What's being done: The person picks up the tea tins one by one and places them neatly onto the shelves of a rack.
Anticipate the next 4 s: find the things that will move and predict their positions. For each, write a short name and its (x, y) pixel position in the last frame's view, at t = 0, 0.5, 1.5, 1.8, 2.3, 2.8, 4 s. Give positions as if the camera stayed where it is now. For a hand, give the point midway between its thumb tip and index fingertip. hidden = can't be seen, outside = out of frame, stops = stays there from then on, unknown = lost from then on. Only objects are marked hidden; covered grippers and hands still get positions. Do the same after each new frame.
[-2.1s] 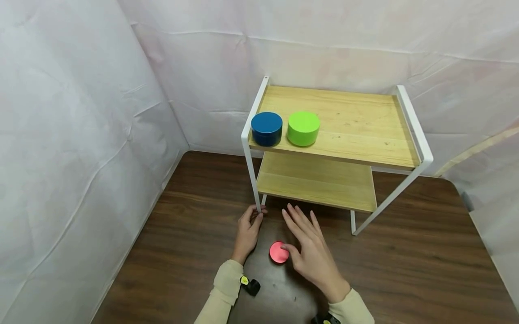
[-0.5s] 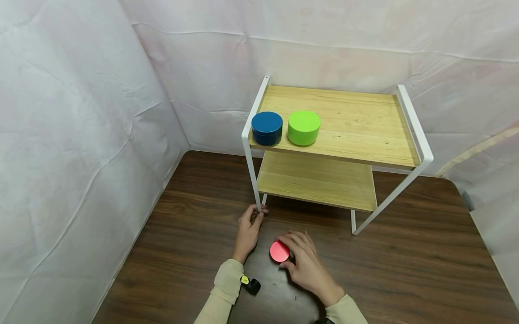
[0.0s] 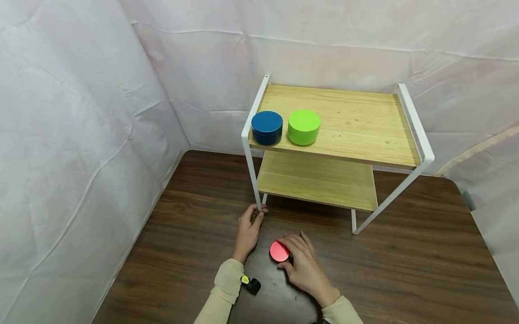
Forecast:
red round tea tin: (280, 252) (282, 247) (283, 247) (284, 244) (286, 234) (289, 222) (293, 206)
right hand: (275, 254) (278, 250) (278, 250) (279, 246) (282, 236) (285, 224) (290, 208)

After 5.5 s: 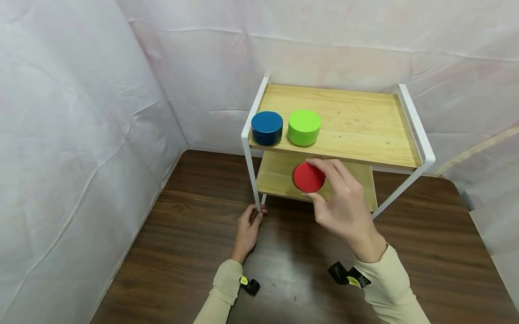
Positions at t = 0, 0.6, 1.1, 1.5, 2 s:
red round tea tin: (308, 178) (313, 178) (318, 177) (325, 172) (330, 165)
right hand: (307, 176) (314, 175) (319, 175) (327, 169) (332, 162)

